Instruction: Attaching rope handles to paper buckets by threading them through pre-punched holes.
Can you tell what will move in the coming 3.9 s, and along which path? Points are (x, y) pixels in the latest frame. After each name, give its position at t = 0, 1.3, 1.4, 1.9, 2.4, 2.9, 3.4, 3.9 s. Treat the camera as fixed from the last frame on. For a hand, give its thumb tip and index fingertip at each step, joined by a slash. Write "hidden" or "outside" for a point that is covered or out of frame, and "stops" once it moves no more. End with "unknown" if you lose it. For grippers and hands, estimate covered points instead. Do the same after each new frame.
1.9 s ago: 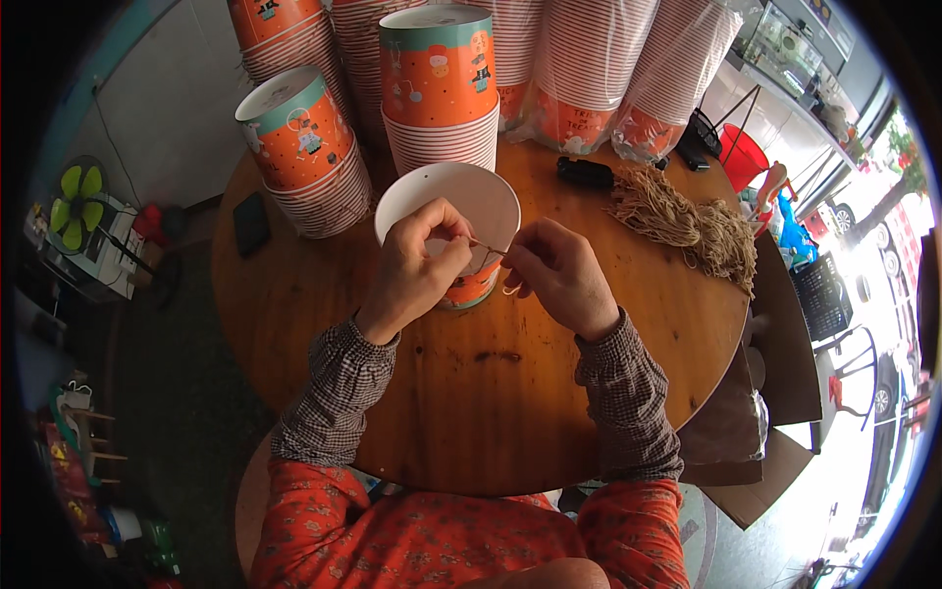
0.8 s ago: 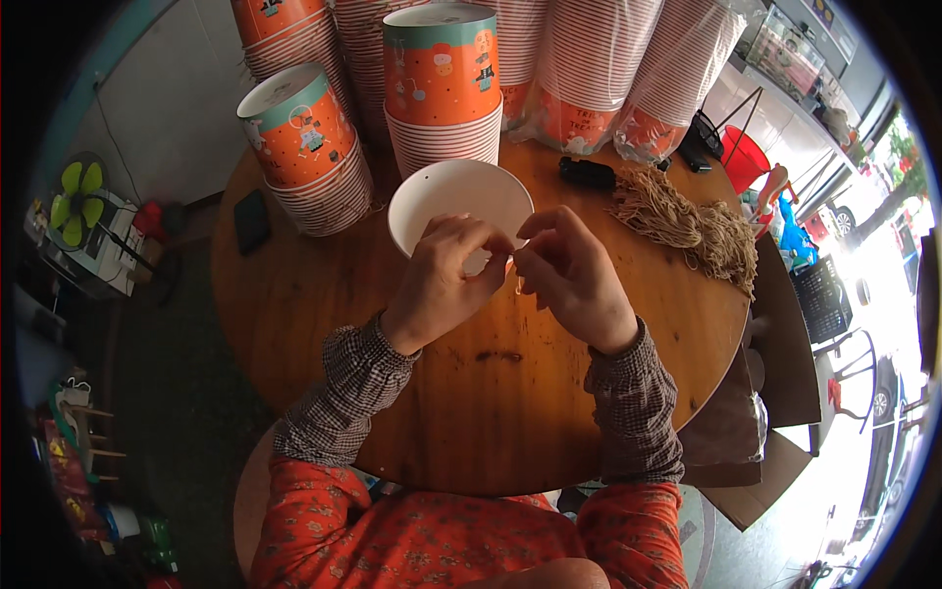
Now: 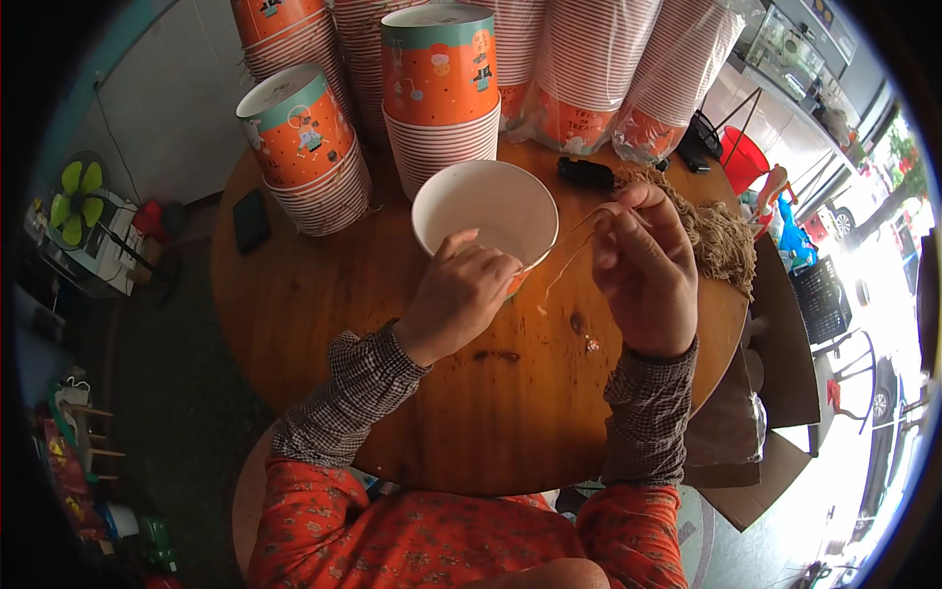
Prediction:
orange paper bucket: (484, 224) (465, 246) (464, 245) (460, 252) (465, 252) (463, 243) (488, 259) (485, 264)
thin tan rope: (577, 233) (529, 241) (530, 236) (505, 237) (513, 238) (567, 211) (518, 183) (510, 187)
left hand: (505, 274)/(509, 272) (537, 284)/(554, 297) (528, 274)/(536, 287) (503, 235)/(504, 244) (501, 245)/(497, 237) (534, 289)/(518, 271) (459, 231)/(466, 211) (468, 241)/(479, 203)
right hand: (629, 213)/(627, 198) (612, 211)/(600, 189) (612, 203)/(601, 185) (542, 218)/(518, 220) (526, 240)/(523, 232) (638, 180)/(625, 175) (524, 220)/(523, 211) (517, 225)/(519, 221)

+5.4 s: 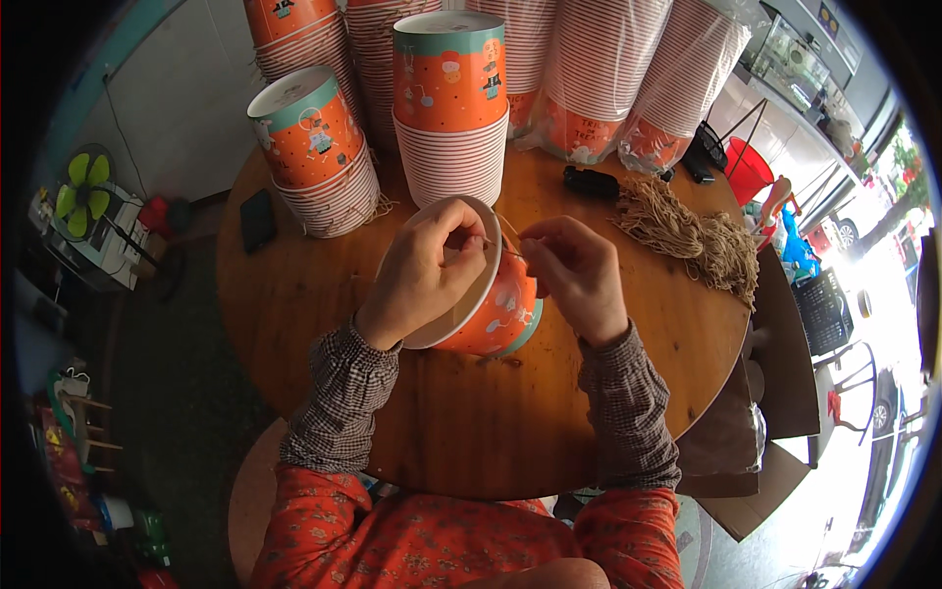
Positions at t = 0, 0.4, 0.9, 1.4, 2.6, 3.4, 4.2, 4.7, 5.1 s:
orange paper bucket: (474, 284) (468, 288) (442, 265) (440, 258) (446, 254) (451, 261) stops
thin tan rope: (506, 236) (508, 252) (513, 263) (520, 253) (516, 247) (511, 258) (522, 262) (517, 259) (518, 252)
left hand: (478, 244)/(475, 238) (503, 258)/(502, 252) (508, 282)/(508, 260) (509, 262)/(505, 262) (515, 256)/(517, 265) (510, 264)/(504, 263) (514, 255)/(517, 242) (521, 264)/(517, 229) (514, 253)/(508, 235)
right hand: (528, 247)/(527, 242) (519, 268)/(517, 258) (518, 273)/(514, 267) (544, 253)/(537, 224) (527, 252)/(522, 242) (551, 243)/(551, 235) (540, 267)/(538, 258) (523, 256)/(523, 247) (532, 262)/(525, 252)

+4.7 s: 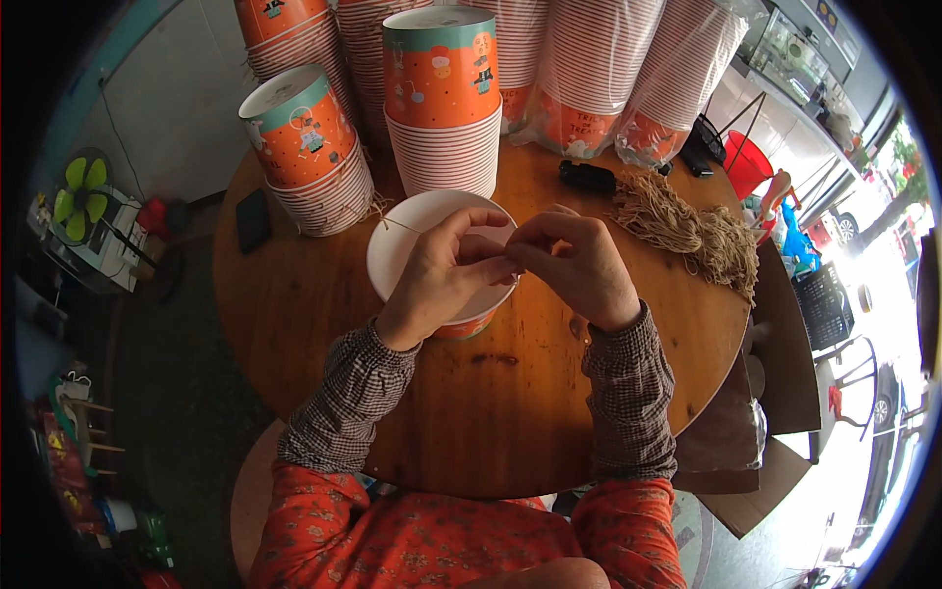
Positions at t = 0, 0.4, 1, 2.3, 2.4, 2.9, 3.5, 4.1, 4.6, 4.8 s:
orange paper bucket: (443, 261) (443, 261) (442, 260) (436, 257) (438, 257) (445, 260) (446, 254) (451, 268) (472, 279) (481, 270)
thin tan rope: (508, 256) (509, 249) (502, 244) (503, 238) (500, 239) (480, 241) (478, 235) (480, 239) (499, 264) (499, 263)
left hand: (513, 261)/(508, 225) (505, 250)/(499, 232) (498, 248)/(494, 237) (490, 234)/(507, 237) (492, 235)/(509, 239) (510, 256)/(517, 253) (517, 263)/(524, 251) (510, 277)/(513, 276) (494, 274)/(496, 270) (498, 273)/(496, 271)
right hand: (514, 253)/(515, 244) (523, 259)/(517, 248) (522, 256)/(524, 258) (518, 248)/(516, 232) (515, 250)/(512, 234) (539, 232)/(538, 226) (542, 221)/(544, 216) (539, 229)/(523, 231) (520, 267)/(515, 258) (520, 268)/(518, 256)

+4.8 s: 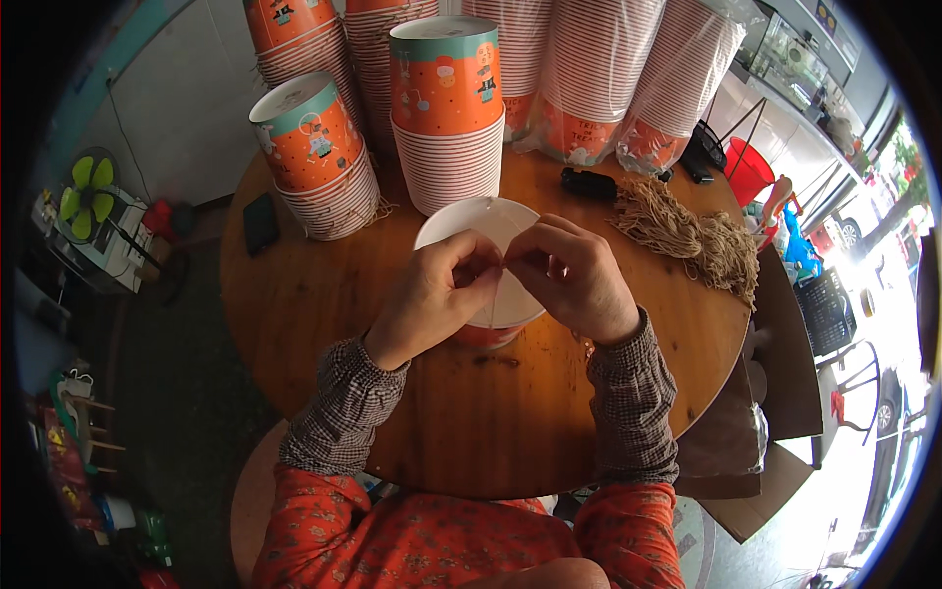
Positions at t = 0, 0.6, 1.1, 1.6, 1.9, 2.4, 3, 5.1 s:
orange paper bucket: (483, 272) (509, 257) (477, 236) (359, 154) (307, 79) (305, 129) stops
thin tan rope: (500, 265) (548, 232) (504, 279) hidden hidden hidden hidden hidden
orange paper bucket: (446, 77) (446, 77) (446, 77) (446, 77) (446, 77) (446, 77) (440, 74) (491, 285)
left hand: (499, 275)/(498, 272) (469, 304)/(471, 303) (458, 295)/(457, 292) (282, 205)/(278, 193) (245, 137)/(248, 132) (262, 129)/(230, 118) (393, 174)/(391, 131) (436, 337)/(440, 274)
right hand: (520, 269)/(519, 258) (579, 205)/(581, 202) (578, 237)/(579, 236) (534, 280)/(533, 263) (520, 286)/(517, 266) (522, 274)/(517, 250) (455, 54)/(459, 27) (655, 248)/(659, 243)

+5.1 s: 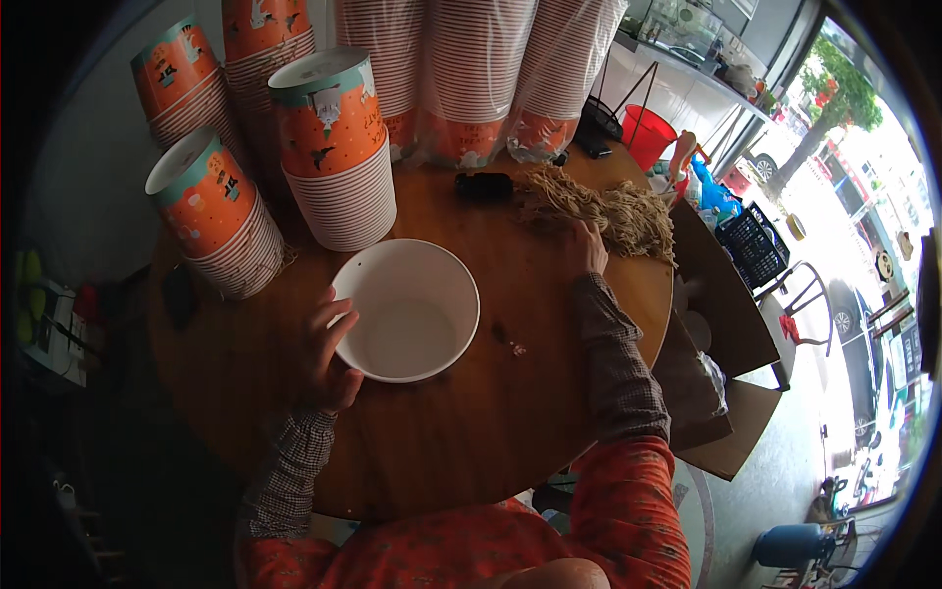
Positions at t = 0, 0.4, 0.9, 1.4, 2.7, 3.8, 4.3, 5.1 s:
orange paper bucket: (403, 311) (379, 287) (371, 286) (371, 286) (371, 286) (375, 284) (358, 286) (357, 288)
thin tan rope: hidden (525, 234) (410, 379) (451, 344) (419, 385) (364, 377) (420, 369) (421, 369)
left hand: (362, 374)/(353, 310) (366, 350)/(352, 324) (377, 342)/(406, 334) (411, 361)/(421, 370) (405, 364)/(396, 360) (351, 307)/(348, 287) (356, 315)/(358, 295) (365, 320)/(369, 300)
right hand: (564, 231)/(567, 226) (528, 244)/(529, 245) (427, 337)/(421, 328) (462, 314)/(454, 311) (424, 364)/(424, 360) (393, 381)/(382, 374) (419, 304)/(425, 299) (419, 306)/(426, 300)

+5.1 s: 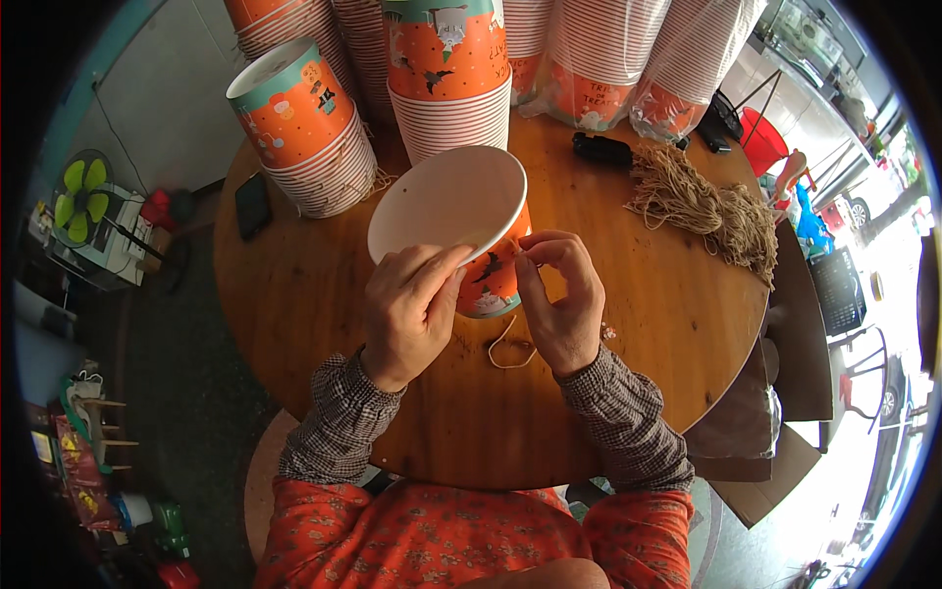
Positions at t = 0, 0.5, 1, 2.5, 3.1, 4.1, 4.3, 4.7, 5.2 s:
thin tan rope: (508, 333) (511, 327) (509, 330) (536, 324) (537, 318) (538, 310) (546, 319) stops
left hand: (457, 266)/(468, 244) (458, 267)/(468, 246) (475, 278)/(488, 256) (519, 261)/(524, 254) (529, 242)/(533, 248) (527, 238)/(524, 239) (541, 249)/(535, 252) (543, 262)/(541, 256) (536, 262)/(534, 252)
right hand: (521, 263)/(531, 258) (512, 271)/(521, 264) (512, 264)/(518, 257) (540, 271)/(541, 257) (556, 252)/(562, 238) (557, 269)/(562, 260) (550, 278)/(553, 270) (550, 260)/(556, 257) (542, 255)/(548, 259)

